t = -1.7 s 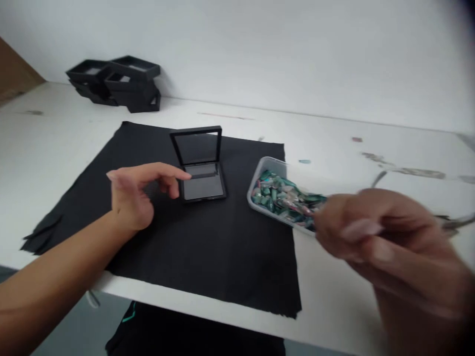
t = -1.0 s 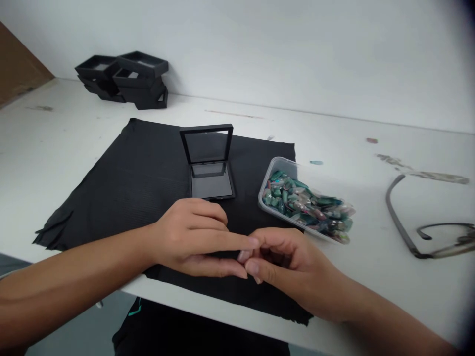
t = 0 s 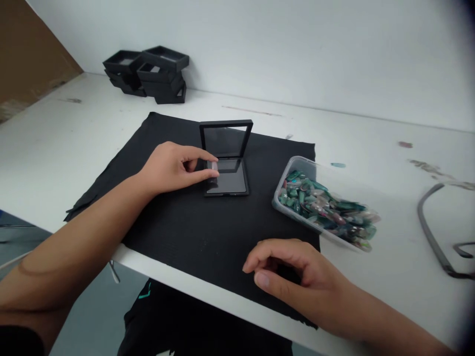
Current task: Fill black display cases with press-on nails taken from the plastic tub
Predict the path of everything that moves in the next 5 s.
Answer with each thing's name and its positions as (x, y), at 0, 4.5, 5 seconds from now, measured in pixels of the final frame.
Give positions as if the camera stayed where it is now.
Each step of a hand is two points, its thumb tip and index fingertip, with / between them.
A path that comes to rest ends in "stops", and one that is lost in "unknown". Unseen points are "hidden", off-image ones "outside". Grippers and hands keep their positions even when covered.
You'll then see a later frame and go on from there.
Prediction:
pale pink press-on nail: (215, 167) (214, 168) (225, 181)
left hand: (218, 175)/(216, 162) (209, 167)/(202, 171) (217, 179)/(219, 179)

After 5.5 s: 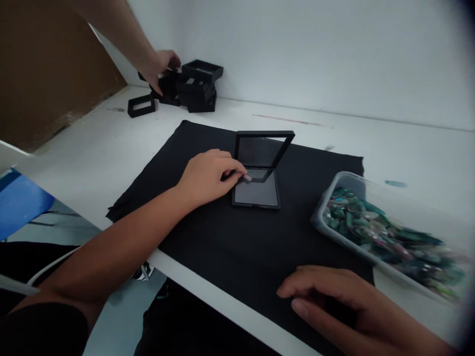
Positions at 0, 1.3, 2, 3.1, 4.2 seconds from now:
pale pink press-on nail: (247, 177) (257, 174) (264, 179) (250, 181) hidden
left hand: (238, 173)/(243, 175) (256, 181)/(253, 183) (266, 179)/(267, 179) (244, 184)/(252, 179) (251, 174)/(240, 169)

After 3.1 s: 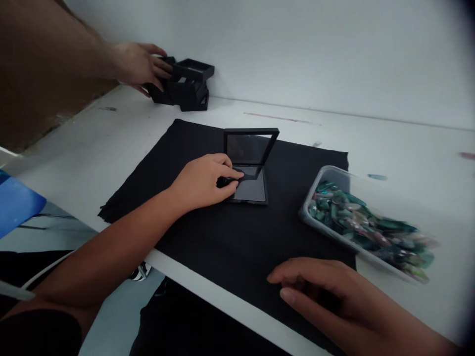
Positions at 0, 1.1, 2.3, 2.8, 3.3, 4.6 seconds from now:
pale pink press-on nail: (240, 177) hidden (233, 168) stops
clear plastic tub of press-on nails: (367, 225) (367, 225) (367, 225) (357, 221) (353, 220) (341, 210)
left hand: (235, 181)/(242, 175) (241, 171)/(231, 166) (294, 226)/(317, 209) (291, 233)/(309, 232) (291, 235)/(310, 230) (324, 280)/(338, 248)
right hand: (280, 289)/(271, 280) (285, 317)/(271, 291) (366, 228)/(354, 210) (305, 214)/(297, 208) (307, 214)/(307, 217) (311, 253)/(302, 256)

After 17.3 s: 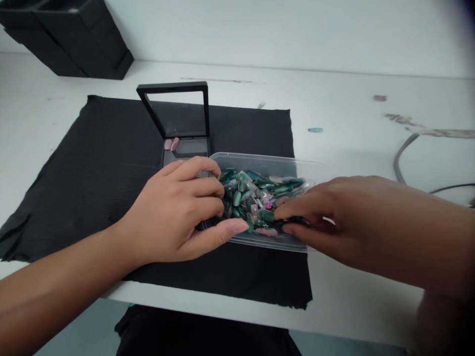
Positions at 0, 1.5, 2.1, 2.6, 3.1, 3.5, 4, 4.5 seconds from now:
dark teal press-on nail: hidden hidden hidden hidden (269, 201) (267, 196) (255, 210) (241, 205)
left hand: (242, 223)/(216, 220) (225, 207)/(223, 217) (233, 215)/(242, 195) (231, 208)/(239, 198) (229, 212)/(240, 205) (229, 212)/(241, 204) (243, 220)/(257, 194) (239, 214)/(230, 211)
right hand: (285, 220)/(300, 226) (268, 186)/(264, 171) (263, 198)/(261, 198) (255, 213)/(253, 214) (270, 198)/(256, 203) (268, 198)/(260, 202) (252, 216)/(258, 222) (248, 205)/(263, 222)

